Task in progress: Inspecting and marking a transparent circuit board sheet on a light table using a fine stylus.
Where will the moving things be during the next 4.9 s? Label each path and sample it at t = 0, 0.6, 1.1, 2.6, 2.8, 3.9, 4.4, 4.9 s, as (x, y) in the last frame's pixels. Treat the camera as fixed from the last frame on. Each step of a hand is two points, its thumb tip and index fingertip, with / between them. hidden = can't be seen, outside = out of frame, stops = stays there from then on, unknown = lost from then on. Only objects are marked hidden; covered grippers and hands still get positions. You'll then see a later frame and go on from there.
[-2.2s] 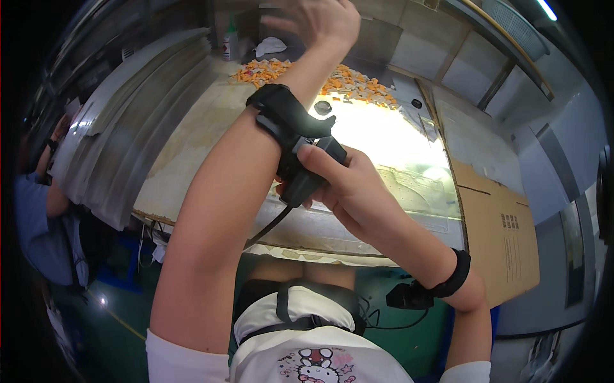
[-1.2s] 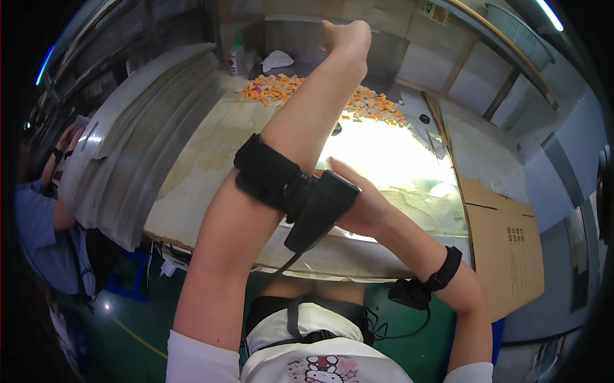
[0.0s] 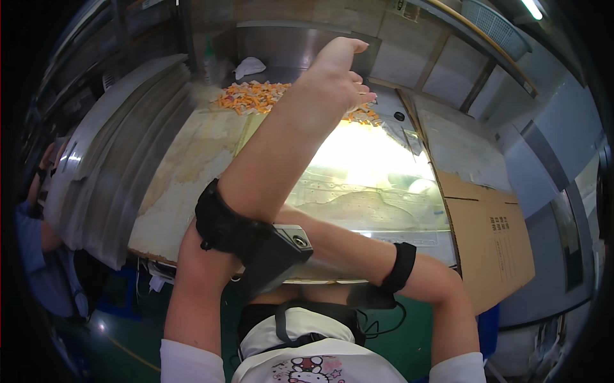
thin wooden stylus: (410, 143) (410, 143) (410, 143) (410, 143) (410, 143) (355, 184) (363, 196) (350, 170)
left hand: (367, 46)/(342, 66) (383, 33)/(367, 55) (357, 7)/(348, 26) (293, 124)/(293, 112) (280, 162)/(282, 148) (297, 207)/(299, 194) (298, 206)/(300, 197) (303, 204)/(299, 199)
right hand: (233, 204)/(224, 203) (251, 205)/(249, 206) (234, 220)/(225, 218) (402, 120)/(395, 112) (420, 127)/(409, 121) (341, 199)/(336, 183) (349, 200)/(339, 190) (398, 104)/(382, 114)

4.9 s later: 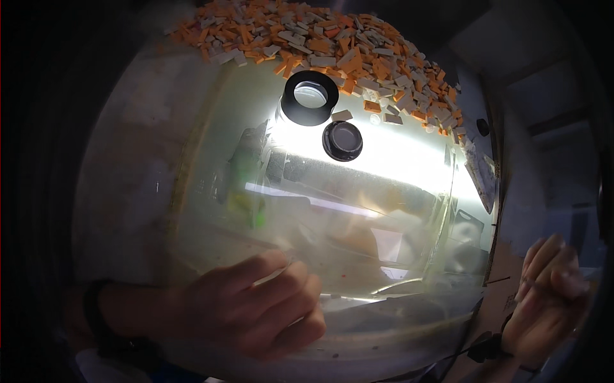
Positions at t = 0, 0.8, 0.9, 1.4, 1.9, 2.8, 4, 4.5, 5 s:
thin wooden stylus: (402, 269) (391, 171) (392, 177) (465, 174) (470, 160) (496, 174) hidden (449, 290) (448, 288)
small round black ink pot: (342, 141) (335, 141) (342, 145) (385, 152) stops
left hand: (303, 311)/(296, 302) (306, 307)/(298, 307) (305, 307)/(297, 306) (300, 303)/(296, 303) (304, 303)/(288, 309) (302, 315)/(303, 306) (314, 317)/(292, 319) stops
right hand: (565, 294)/(537, 283) (352, 153)/(358, 122) (354, 163)/(362, 127) (414, 150)/(408, 138) (402, 156)/(409, 142) (458, 186)/(454, 173) unknown

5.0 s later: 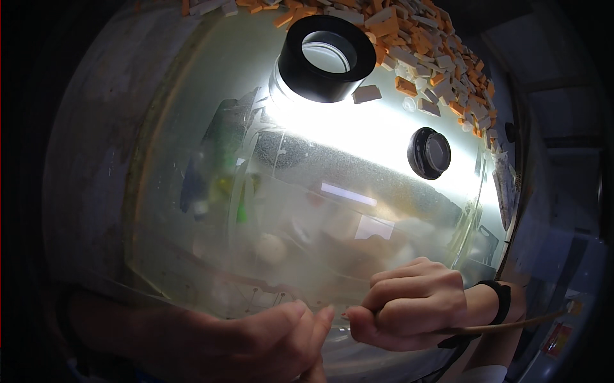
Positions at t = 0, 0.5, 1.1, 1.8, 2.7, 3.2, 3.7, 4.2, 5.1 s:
thin wooden stylus: (470, 330) (555, 243) hidden hidden (508, 209) stops
transparent circuit sheet: (333, 330) (333, 330) (333, 330) (333, 330) (333, 330) (333, 330) (346, 341) (367, 354) (585, 284)
small orange tag: hidden hidden hidden hidden (349, 317) (347, 308) (365, 314) (378, 336) hidden
left hand: (316, 356)/(286, 359) (296, 331)/(289, 329) (294, 325)/(300, 322) (300, 333)/(301, 331) (292, 334)/(268, 332) (283, 282)/(320, 247) (159, 278)/(127, 191) (142, 237)/(120, 146) (596, 219)/(589, 220)
right hand: (358, 326)/(345, 317) (522, 190)/(525, 188) (453, 97)/(447, 86) (450, 82)/(450, 73) (358, 304)/(363, 300) (475, 296)/(489, 269) (443, 322)/(472, 285) (465, 332)/(469, 326) (575, 281)/(579, 273)

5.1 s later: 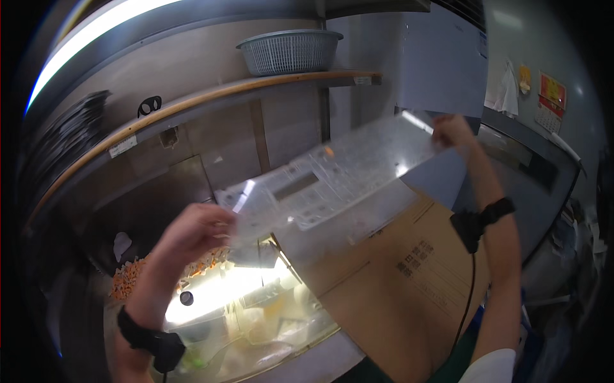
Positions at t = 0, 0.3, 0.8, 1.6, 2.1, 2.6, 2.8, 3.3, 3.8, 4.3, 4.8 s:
transparent circuit sheet: (331, 177) (350, 222) (351, 227) (348, 224) stops
transparent circuit sheet: hidden hidden hidden hidden hidden hidden hidden hidden (75, 325) (169, 377) (186, 370)
small orange tag: (329, 150) (347, 214) (348, 212) (346, 212) (341, 211) (341, 211) (341, 211) hidden hidden hidden hidden
left hand: (227, 216)/(233, 220) (294, 251)/(293, 253) (291, 257)/(278, 234) (289, 255)/(274, 232) (251, 250)/(227, 218) unknown
right hand: (431, 131)/(429, 123) (414, 183)/(414, 176) (417, 192)/(414, 187) (416, 193)/(413, 186) (413, 185)/(415, 178) (401, 129)/(398, 108) (368, 157)/(348, 128) (330, 219)/(311, 197) (263, 304)/(242, 289) (222, 320)/(225, 331) (226, 345)/(234, 348)

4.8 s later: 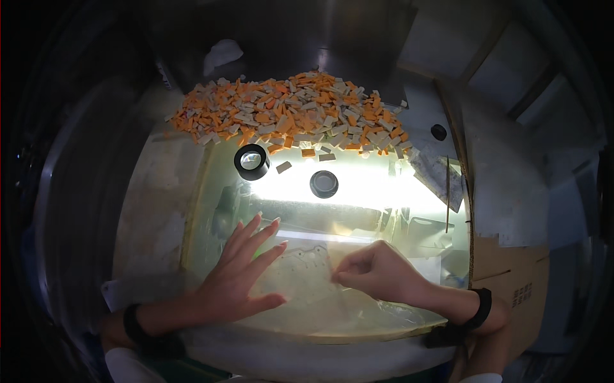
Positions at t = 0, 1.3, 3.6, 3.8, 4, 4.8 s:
thin wooden stylus: (448, 194) (448, 194) (448, 194) (448, 194) (448, 194) (383, 187)
transparent circuit sheet: (245, 287) (249, 288) (269, 290) (252, 281) (263, 291) (260, 274)
left hand: (286, 302)/(282, 245) (243, 278)/(265, 290) (274, 269)/(265, 269) (270, 280)/(261, 279) (276, 287)/(268, 285) (275, 293)/(264, 289)

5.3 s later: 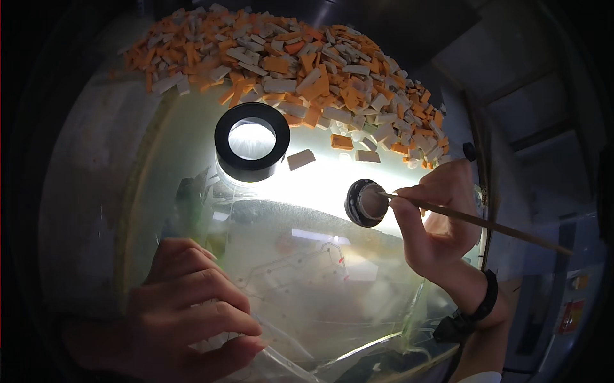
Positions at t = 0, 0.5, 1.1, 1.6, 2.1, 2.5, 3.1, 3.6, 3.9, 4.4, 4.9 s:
thin wooden stylus: (475, 221) (475, 225) (476, 227) (444, 275) (438, 282) stops
transparent circuit sheet: (259, 302) (260, 304) (263, 299) (280, 292) stops
left hand: (255, 336)/(253, 336) (259, 343)/(252, 339) (257, 338)/(252, 334) (243, 341)/(250, 333) (248, 349)/(247, 336) (251, 347)/(246, 339) (245, 351)/(245, 339) (250, 352)/(247, 340) stops
right hand: (392, 199)/(402, 195) (381, 203)/(396, 200) (382, 203)/(396, 199) (382, 280)/(386, 286) (360, 269)/(374, 282) (364, 265)/(364, 288) (364, 269)/(368, 294) (361, 268)/(364, 290) (361, 271)/(363, 290) (364, 267)/(377, 288) (357, 275)/(381, 280)

